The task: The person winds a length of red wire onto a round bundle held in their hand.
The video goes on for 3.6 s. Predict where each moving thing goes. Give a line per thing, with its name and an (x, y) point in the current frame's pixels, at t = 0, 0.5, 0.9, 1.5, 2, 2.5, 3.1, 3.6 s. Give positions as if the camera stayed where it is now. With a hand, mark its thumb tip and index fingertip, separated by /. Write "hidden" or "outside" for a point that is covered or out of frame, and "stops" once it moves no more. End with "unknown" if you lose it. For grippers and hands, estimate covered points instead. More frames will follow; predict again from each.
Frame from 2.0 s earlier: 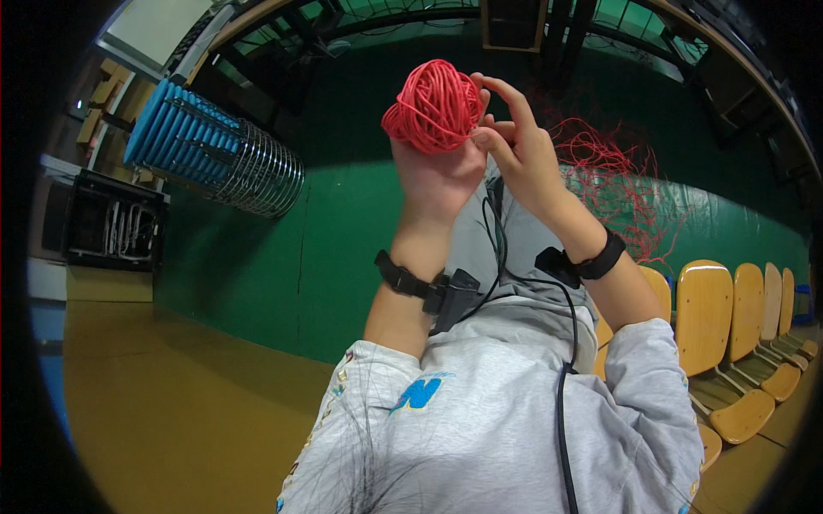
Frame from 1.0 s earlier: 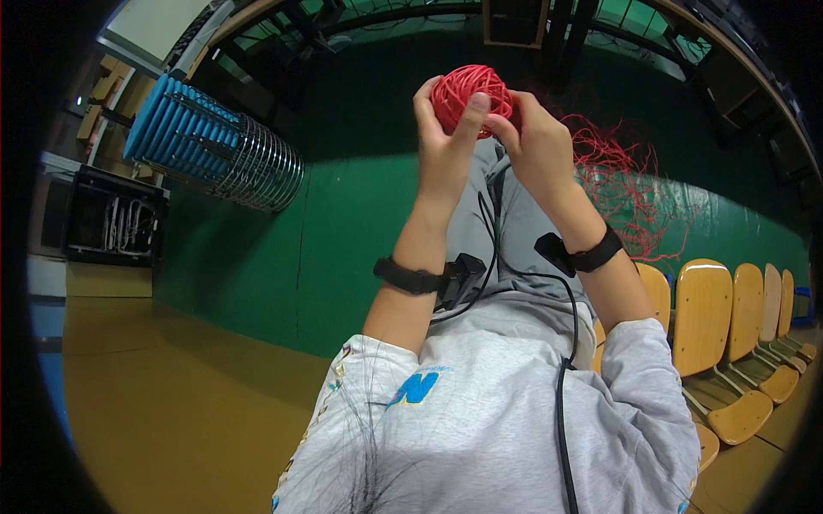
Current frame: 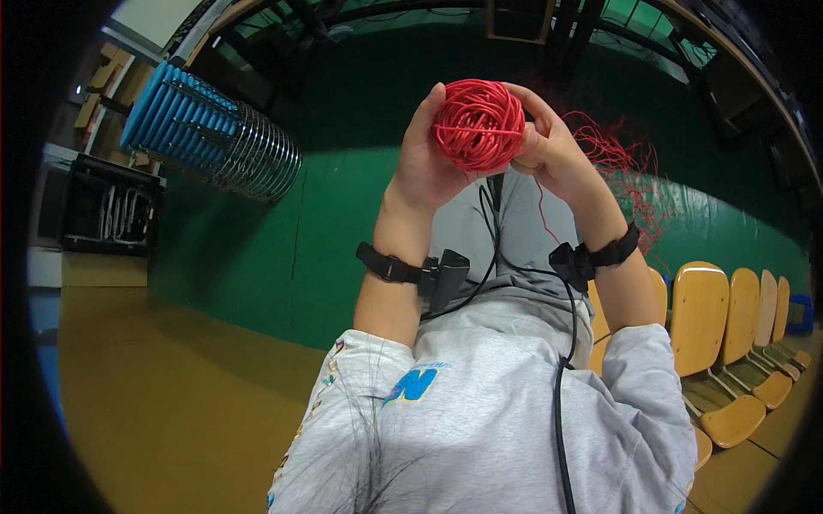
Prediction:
red wire bundle: (480, 125) (472, 126) (491, 103) (468, 98) (462, 93) (467, 96) (472, 98) (473, 100)
left hand: (423, 87)/(490, 90) (425, 84)/(477, 98) (532, 136)/(479, 73) (496, 110)/(444, 76) (406, 78)/(465, 67) (405, 80)/(476, 69) (414, 85)/(474, 68) (435, 100)/(454, 66)
right hand: (520, 133)/(494, 92) (499, 137)/(487, 91) (512, 85)/(506, 81) (503, 111)/(497, 82) (507, 119)/(504, 94) (512, 124)/(502, 89) (517, 105)/(490, 100) (510, 120)/(520, 81)

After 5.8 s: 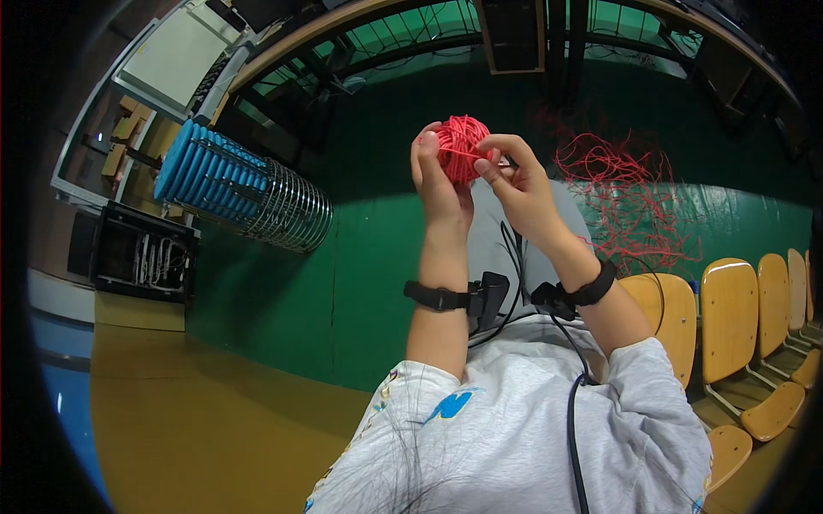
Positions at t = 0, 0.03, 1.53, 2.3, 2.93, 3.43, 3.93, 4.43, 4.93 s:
red wire bundle: (462, 148) (460, 149) (507, 208) (511, 189) (476, 149) (500, 185) (517, 216) (509, 211) (505, 177)
left hand: (419, 137)/(442, 125) (413, 138)/(444, 127) (491, 190)/(526, 175) (530, 179)/(513, 159) (421, 122)/(463, 119) (445, 145)/(508, 145) (511, 200)/(537, 185) (530, 209)/(526, 171) (509, 151)/(507, 142)
right hand: (477, 166)/(479, 146) (475, 167)/(478, 146) (535, 189)/(530, 168) (532, 149)/(540, 156) (516, 205)/(530, 225) (526, 207)/(530, 185) (555, 192)/(566, 185) (552, 155)/(555, 173) (518, 212)/(527, 217)

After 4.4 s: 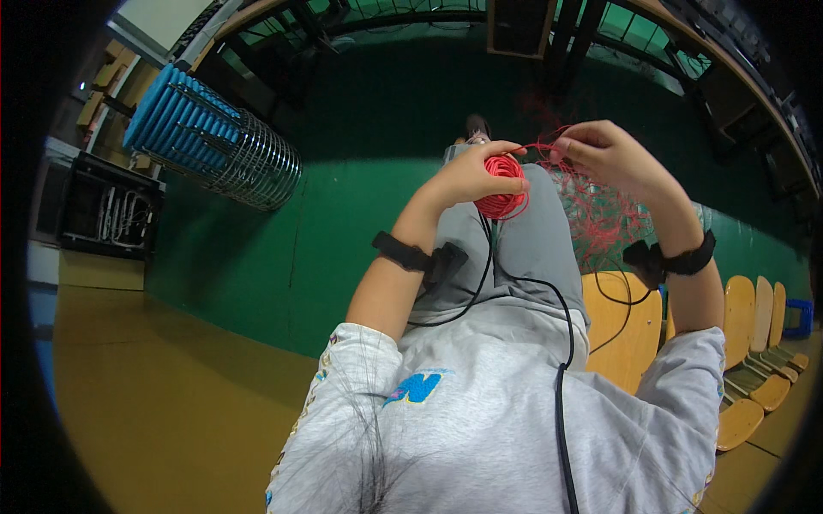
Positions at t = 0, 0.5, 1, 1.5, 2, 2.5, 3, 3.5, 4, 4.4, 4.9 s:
red wire bundle: (500, 186) (504, 151) (465, 137) (499, 201) (476, 198) (494, 185) (490, 155) (472, 119) (488, 169) (498, 179) (523, 206)
left hand: (522, 188)/(521, 149) (514, 125)/(509, 116) (416, 99)/(483, 98) (486, 161)/(527, 174) (461, 165)/(503, 163) (504, 166)/(513, 154) (510, 151)/(493, 124) (419, 96)/(479, 82) (448, 121)/(511, 131) (472, 131)/(520, 147) (551, 201)/(545, 183)
right hand: (558, 138)/(555, 156) (513, 189)/(521, 195) (509, 195)/(528, 213) (525, 199)/(540, 181) (548, 172)/(560, 176) (523, 131)/(540, 133) (516, 176)/(523, 177) (507, 200)/(513, 220) (540, 168)/(565, 169) (542, 156)/(563, 161) (547, 169)/(560, 180)

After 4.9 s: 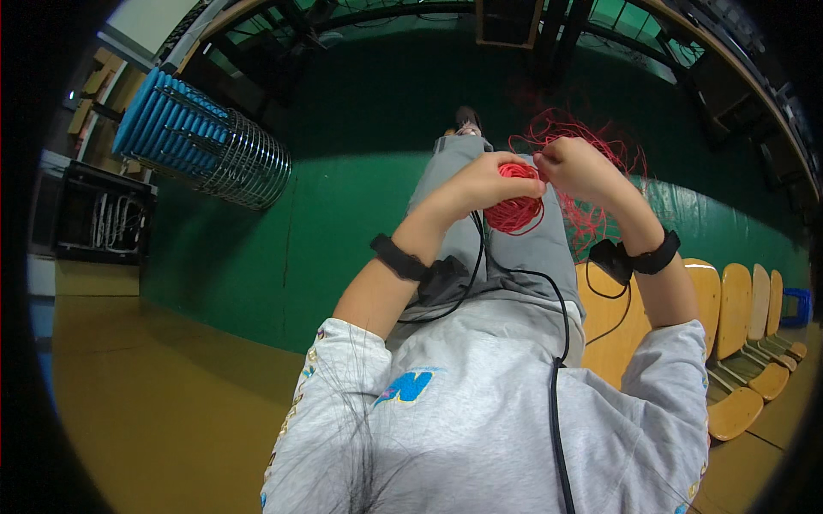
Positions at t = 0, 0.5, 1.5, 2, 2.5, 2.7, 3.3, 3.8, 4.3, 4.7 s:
red wire bundle: (513, 198) (503, 140) (324, 114) (242, 128) (185, 129) (156, 145) (171, 166) (191, 155) (151, 243) (178, 215)
left hand: (541, 192)/(535, 174) (530, 152)/(497, 105) (289, 94)/(313, 90) (204, 124)/(228, 107) (140, 144)/(192, 96) (115, 165)/(157, 111) (145, 171)/(177, 134) (167, 160)/(201, 121) (138, 258)/(153, 219) (162, 225)/(180, 190)
right hand: (536, 159)/(551, 170) (546, 159)/(536, 166) (646, 192)/(652, 199) (707, 225)/(707, 228) (542, 175)/(544, 155) (530, 158)/(534, 155) (636, 147)/(635, 151) (762, 105)/(758, 109) (671, 196)/(673, 212) unknown

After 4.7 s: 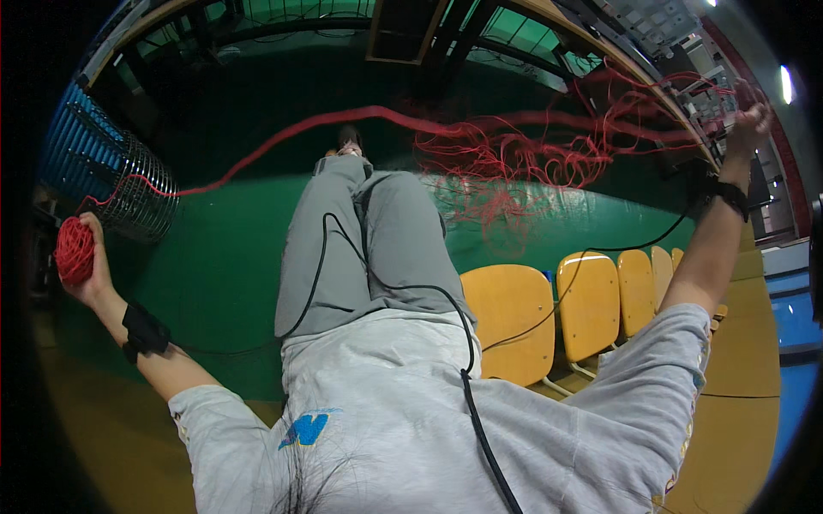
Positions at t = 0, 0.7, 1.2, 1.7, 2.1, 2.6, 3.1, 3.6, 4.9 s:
red wire bundle: (75, 251) (62, 295) (69, 286) (75, 271) (79, 266) (78, 263) (83, 261) (84, 256) (95, 236)
left hand: (65, 261)/(80, 220) (55, 316)/(59, 282) (54, 309)/(57, 278) (65, 284)/(75, 252) (67, 277)/(79, 249) unknown
right hand: (746, 100)/(738, 92) (593, 174)/(596, 182) (678, 98)/(667, 101) (605, 121)/(617, 135) (594, 121)/(600, 136) (598, 124)/(592, 136) (587, 189)/(572, 179) (546, 204)/(527, 193) (579, 127)/(583, 90)

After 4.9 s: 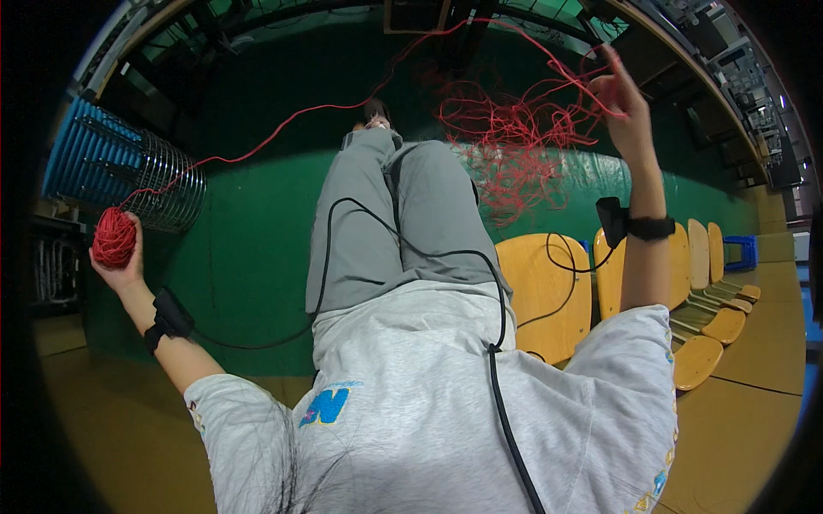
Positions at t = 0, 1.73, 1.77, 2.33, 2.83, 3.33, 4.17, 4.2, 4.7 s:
red wire bundle: (114, 238) (454, 208) (457, 205) (454, 198) (432, 209) (418, 199) (388, 160) (386, 159) (312, 134)
left hand: (95, 245)/(111, 220) (450, 161)/(499, 175) (450, 157)/(502, 174) (426, 132)/(490, 164) (402, 145)/(484, 186) (381, 134)/(464, 174) (325, 94)/(438, 111) (324, 94)/(438, 112) (257, 96)/(354, 81)
right hand: (606, 89)/(606, 50) (532, 146)/(517, 69) (533, 149)/(517, 69) (550, 172)/(537, 80) (538, 193)/(525, 140) (530, 182)/(523, 161) (535, 224)/(513, 202) (537, 226)/(515, 207) (565, 248)/(554, 249)

